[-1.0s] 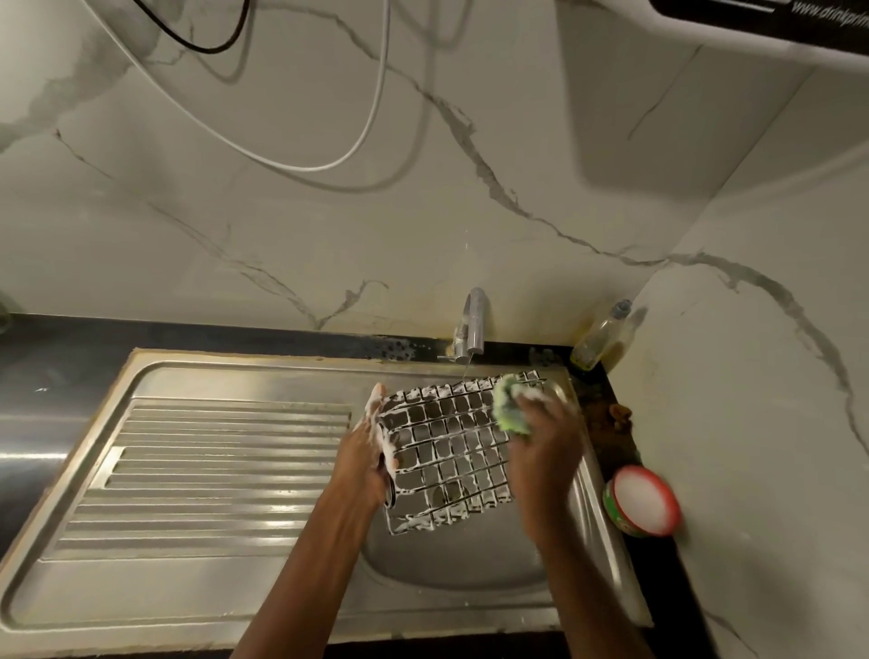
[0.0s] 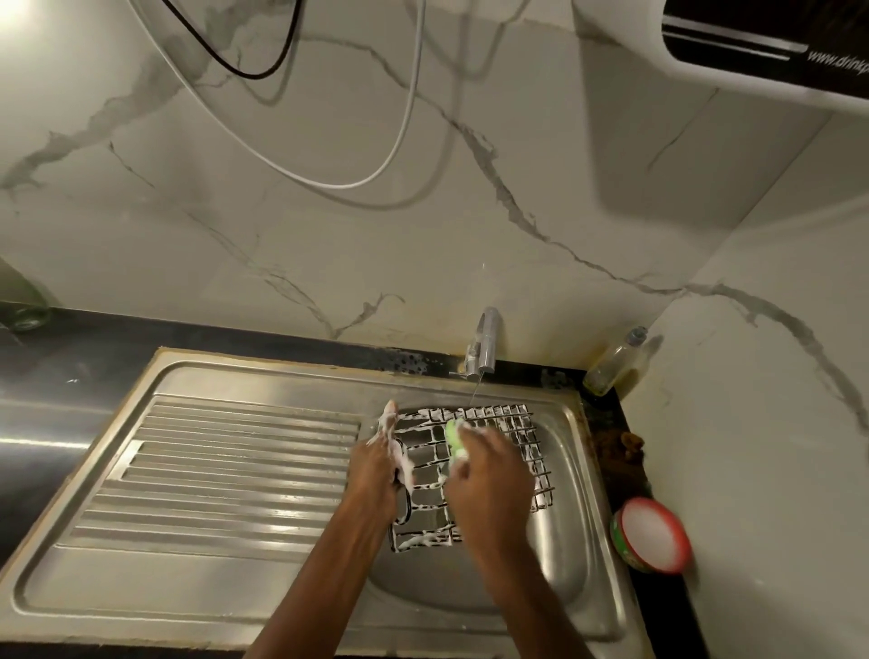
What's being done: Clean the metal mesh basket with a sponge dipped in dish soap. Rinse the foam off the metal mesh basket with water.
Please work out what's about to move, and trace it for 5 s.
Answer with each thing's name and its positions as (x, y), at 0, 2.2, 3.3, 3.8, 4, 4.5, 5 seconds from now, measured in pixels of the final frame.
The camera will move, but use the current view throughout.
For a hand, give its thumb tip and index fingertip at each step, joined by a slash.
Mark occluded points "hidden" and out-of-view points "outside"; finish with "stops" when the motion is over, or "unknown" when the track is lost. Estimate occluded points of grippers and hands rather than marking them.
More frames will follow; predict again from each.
black metal mesh basket: (464, 473) (469, 481) (463, 479) (435, 482) (433, 479) (428, 471) (458, 471)
green sponge: (456, 442) (556, 433) hidden (657, 528) stops
left hand: (390, 422)/(414, 424) (395, 410)/(403, 425) (376, 423)/(392, 425) (370, 437)/(387, 453) unknown
right hand: (449, 462)/(448, 431) (570, 445)/(558, 433) (636, 507)/(640, 503) (464, 391)/(461, 381) unknown

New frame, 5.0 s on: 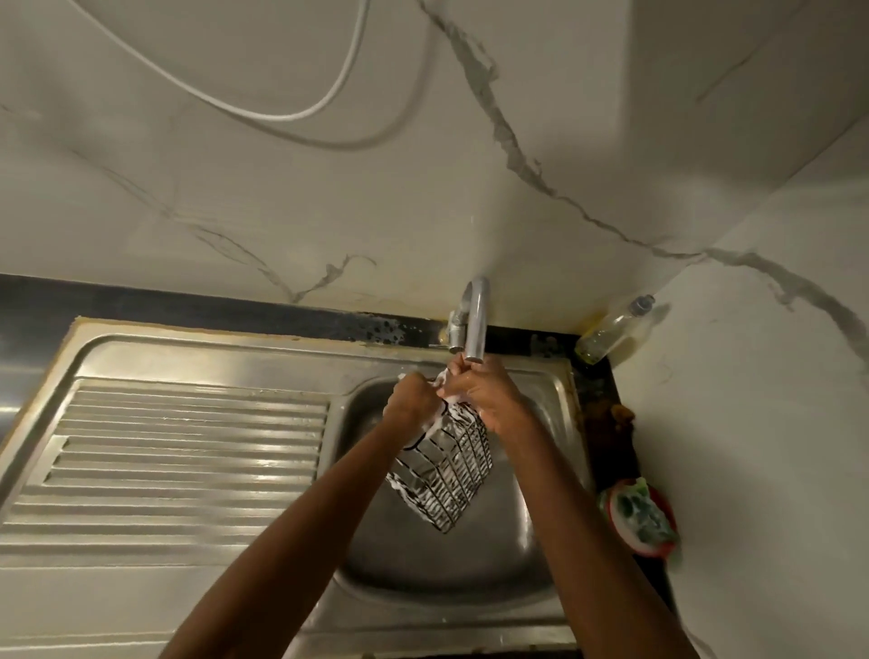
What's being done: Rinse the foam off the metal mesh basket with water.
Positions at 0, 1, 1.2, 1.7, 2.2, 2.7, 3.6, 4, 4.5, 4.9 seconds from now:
black metal mesh basket: (441, 462) (428, 440) (426, 440) (427, 447) (422, 427) (426, 451) (433, 443) (418, 438) (436, 429) (436, 428)
left hand: (437, 392)/(437, 399) (450, 368)/(433, 391) (437, 359)/(431, 397) (435, 352)/(428, 396) (432, 346)/(416, 390) (468, 444)/(465, 392) (472, 430)/(462, 410) (461, 421)/(452, 398) (468, 412)/(455, 400) (469, 398)/(453, 386)
right hand: (441, 393)/(451, 374) (458, 367)/(457, 367) (463, 369)/(458, 368) (457, 378)/(446, 367) (457, 383)/(436, 366) (437, 359)/(435, 388) (446, 388)/(437, 395) (440, 368)/(426, 377) (456, 369)/(445, 380) (454, 373)/(438, 390)

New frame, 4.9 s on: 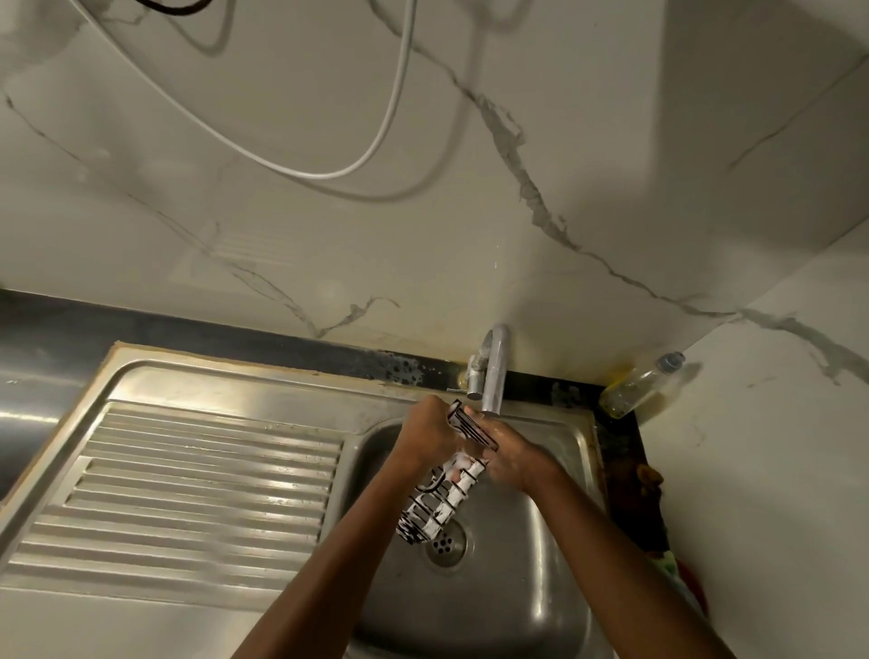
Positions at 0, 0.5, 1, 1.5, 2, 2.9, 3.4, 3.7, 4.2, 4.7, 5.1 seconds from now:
black metal mesh basket: (445, 478) (421, 475) (426, 470) (433, 480) (436, 493) (436, 490) (474, 509) (480, 495) (497, 501) (523, 515) (533, 527)
left hand: (480, 450)/(465, 435) (453, 445)/(439, 428) (459, 440)/(453, 432) (468, 443)/(450, 442) (468, 465)/(467, 445) (452, 482)/(445, 431) (476, 496)/(488, 439) (489, 484)/(490, 465) (474, 407)/(474, 417) (496, 426)/(498, 439) (495, 415)/(492, 432)
right hand: (466, 421)/(449, 438) (431, 406)/(428, 431) (489, 422)/(463, 420) (490, 424)/(460, 437) (494, 450)/(472, 440) (493, 439)/(475, 428) (505, 442)/(499, 464) (504, 420)/(492, 438) (494, 449)/(494, 465) (517, 435)/(524, 474) (514, 427)/(524, 455)

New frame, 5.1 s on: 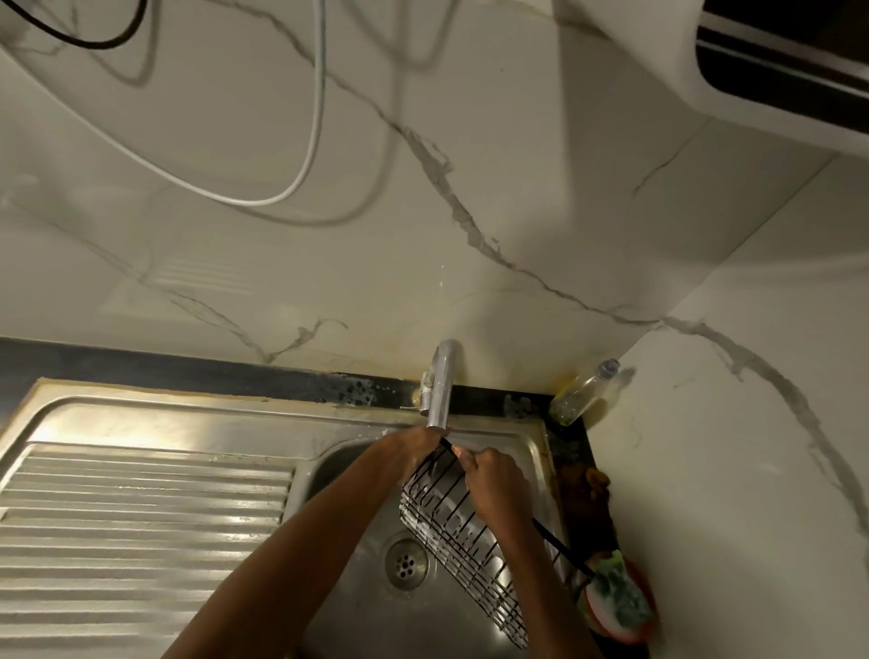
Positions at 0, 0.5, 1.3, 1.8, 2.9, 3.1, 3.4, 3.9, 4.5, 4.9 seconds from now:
black metal mesh basket: (482, 539) (494, 531) (477, 527) (478, 533) (487, 536) (491, 534) (485, 534) (474, 533) (447, 529) (435, 523)
left hand: (445, 431)/(443, 448) (432, 433)/(431, 430) (438, 434)/(438, 438) (453, 430)/(439, 446) (430, 404)/(447, 412) (436, 405)/(454, 415) (465, 418)/(453, 435) (452, 419)/(440, 441) (426, 424)/(424, 444) (406, 425)/(395, 444)
right hand: (459, 441)/(472, 468) (446, 452)/(465, 484) (455, 439)/(468, 476) (475, 434)/(479, 476) (466, 449)/(472, 487) (473, 450)/(483, 489) (470, 453)/(478, 492) (468, 452)/(472, 487) (461, 447)/(463, 489) (461, 449)/(470, 480)

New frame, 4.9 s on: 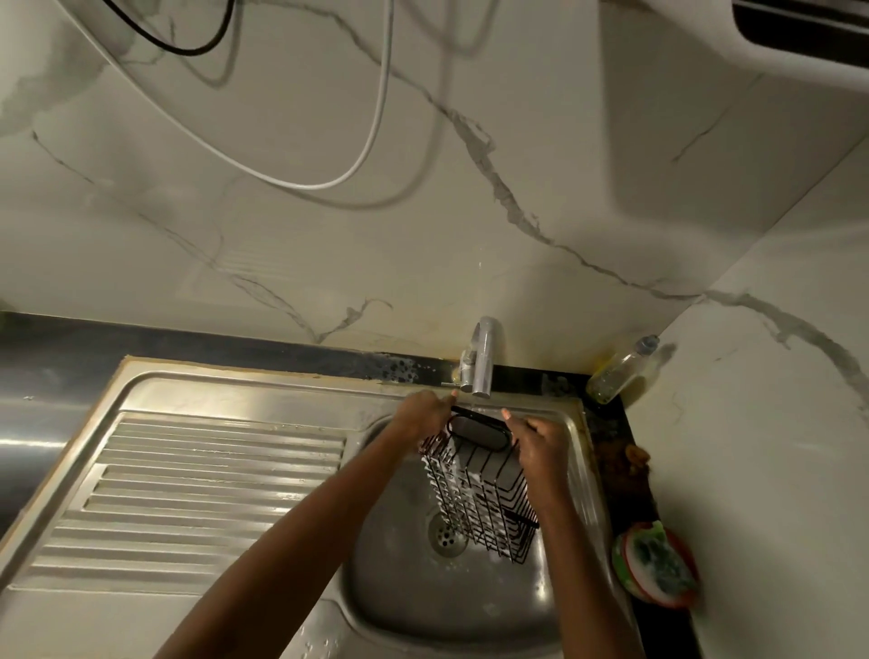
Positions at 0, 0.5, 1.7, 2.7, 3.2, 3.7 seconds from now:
black metal mesh basket: (481, 484) (486, 479) (505, 455) (502, 445) (512, 450) (511, 448)
left hand: (451, 394)/(440, 414) (467, 398)/(478, 414) (473, 400)/(480, 412) (478, 396)/(482, 421) (466, 405)/(467, 429) (477, 409)/(482, 423)
right hand: (505, 416)/(513, 443) (534, 416)/(537, 422) (546, 399)/(549, 408) (535, 393)/(541, 418) (551, 405)/(560, 433) (546, 403)/(546, 414)

